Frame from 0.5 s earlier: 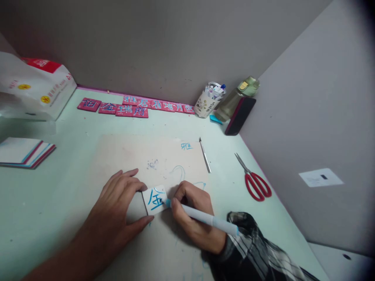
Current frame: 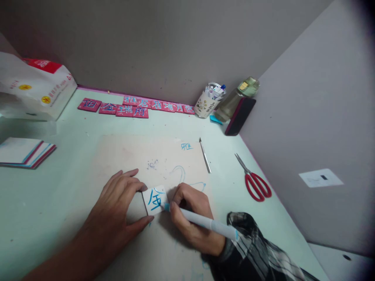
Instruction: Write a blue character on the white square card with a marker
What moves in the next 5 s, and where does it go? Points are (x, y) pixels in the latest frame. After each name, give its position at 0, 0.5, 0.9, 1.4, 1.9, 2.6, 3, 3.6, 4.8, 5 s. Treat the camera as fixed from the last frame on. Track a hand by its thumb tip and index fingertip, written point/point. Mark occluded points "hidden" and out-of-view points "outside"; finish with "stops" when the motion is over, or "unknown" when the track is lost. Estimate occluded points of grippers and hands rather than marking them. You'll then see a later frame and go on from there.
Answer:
white marker with blue tip: (200, 220) (198, 222) (200, 218) (200, 207) (202, 198) (190, 202) (194, 205) (204, 197) (188, 209) (188, 214)
white marker cap: (226, 230) (222, 233) (226, 226) (225, 215) (229, 204) (213, 211) (218, 214) (229, 202) (212, 218) (212, 222)
right hand: (172, 204)/(179, 213) (169, 207)/(176, 213) (173, 201)/(180, 210) (173, 194)/(181, 203) (177, 188)/(185, 197) (166, 191)/(173, 197) (170, 192)/(178, 201) (179, 187)/(187, 196) (163, 198)/(172, 204) (160, 204)/(171, 210)

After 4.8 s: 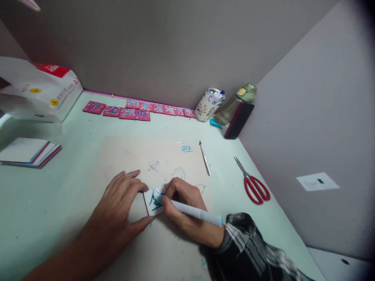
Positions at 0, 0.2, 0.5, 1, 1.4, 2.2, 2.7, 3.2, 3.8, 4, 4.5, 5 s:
white marker with blue tip: (189, 209) (189, 214) (199, 185) (195, 184) (169, 194) (174, 189) (205, 163) (197, 180) (181, 187) (179, 185) (198, 130) (191, 128)
white marker cap: (212, 219) (211, 222) (225, 189) (208, 198) (174, 223) (173, 227) outside (159, 201) (155, 207) (155, 209) (192, 154) (204, 128)
left hand: (148, 208)/(147, 195) (148, 207)/(147, 194) (147, 208)/(147, 194) (149, 210)/(146, 188) (198, 260)/(183, 240) outside/(180, 255) outside (174, 253)/(166, 217) (177, 260)/(167, 233) (174, 261)/(163, 244) (151, 211)/(147, 189) (123, 181)/(123, 171)
right hand: (165, 198)/(172, 204) (162, 204)/(171, 210) (177, 178)/(179, 183) (184, 185)/(180, 181) (167, 204)/(163, 201) (168, 190)/(171, 191) (203, 167)/(195, 170) (210, 194)/(192, 200) (179, 217)/(176, 217) (173, 205)/(172, 212) (195, 128)/(186, 148) (220, 96)/(220, 94)

